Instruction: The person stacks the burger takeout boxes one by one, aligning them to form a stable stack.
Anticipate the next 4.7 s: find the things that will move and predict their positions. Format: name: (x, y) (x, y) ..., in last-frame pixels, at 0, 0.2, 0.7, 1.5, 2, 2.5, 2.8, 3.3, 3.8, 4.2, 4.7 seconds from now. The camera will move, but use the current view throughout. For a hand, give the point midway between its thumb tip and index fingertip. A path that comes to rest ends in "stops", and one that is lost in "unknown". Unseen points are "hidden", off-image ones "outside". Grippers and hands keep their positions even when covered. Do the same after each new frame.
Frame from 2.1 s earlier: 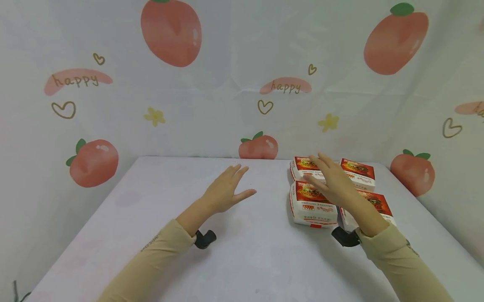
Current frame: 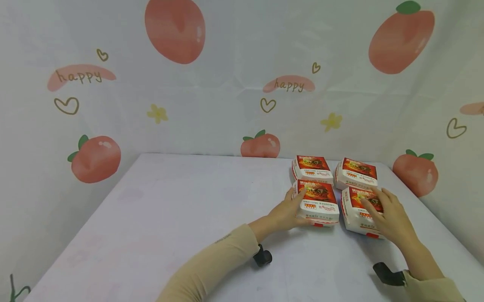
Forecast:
red and white burger box: (316, 202) (316, 202) (315, 204) (289, 202) (264, 198) (250, 198) stops
red and white burger box: (368, 211) (368, 211) (368, 211) (368, 211) (368, 211) (368, 211) (368, 211) (368, 211) (366, 211) (365, 208) (360, 200)
left hand: (310, 207) (310, 207) (309, 207) (280, 204) (254, 202) (239, 201) (239, 205) (236, 203) stops
right hand: (367, 195) (368, 195) (373, 197) (378, 202) (374, 207) (373, 208) unknown

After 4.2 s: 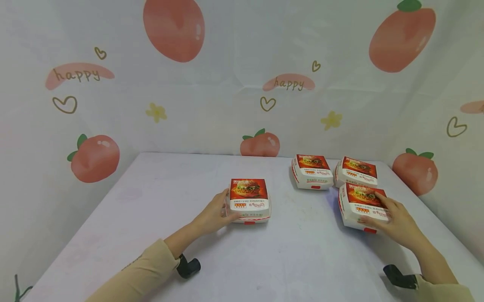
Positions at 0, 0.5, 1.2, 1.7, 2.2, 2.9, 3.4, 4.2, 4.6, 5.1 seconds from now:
red and white burger box: (365, 208) (359, 200) (337, 187) (320, 181) (306, 178) (288, 178) (276, 180) (263, 183) (258, 184) (254, 185)
right hand: (370, 206) (365, 199) (341, 186) (322, 180) (308, 177) (289, 177) (277, 179) (262, 183) (258, 184) (255, 181)

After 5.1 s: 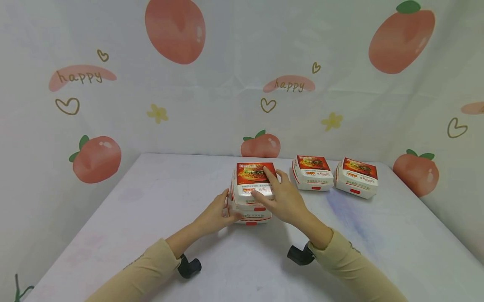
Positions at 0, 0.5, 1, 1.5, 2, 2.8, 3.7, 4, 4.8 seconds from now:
right hand: (256, 182) (255, 182) (254, 182) (254, 182) (254, 181) (284, 169) (326, 171) (336, 173) (368, 178)

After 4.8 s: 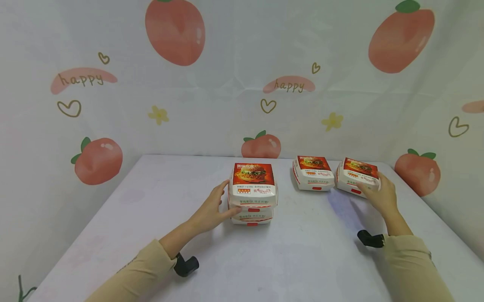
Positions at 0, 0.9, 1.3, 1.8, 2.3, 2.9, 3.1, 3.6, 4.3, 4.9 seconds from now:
red and white burger box: (358, 177) (358, 177) (357, 177) (356, 175) (356, 175) (358, 175) (359, 174) (363, 171) (355, 160) (347, 153)
right hand: (369, 178) (372, 182) (373, 182) (375, 180) (363, 176) (366, 177) (369, 177) (372, 173) (365, 163) (357, 157)

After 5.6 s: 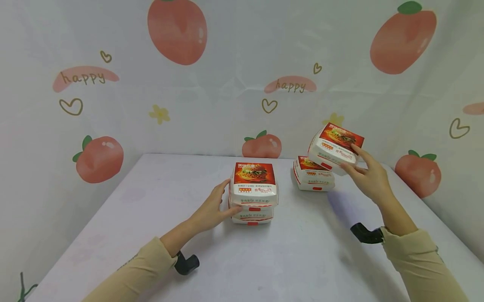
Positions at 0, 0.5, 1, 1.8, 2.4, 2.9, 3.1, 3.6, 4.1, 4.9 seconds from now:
red and white burger box: (336, 148) (321, 145) (304, 146) (281, 150) (268, 156) (262, 160) (260, 162) (257, 165) stops
right hand: (347, 152) (332, 150) (316, 153) (295, 158) (282, 163) (274, 167) (272, 168) stops

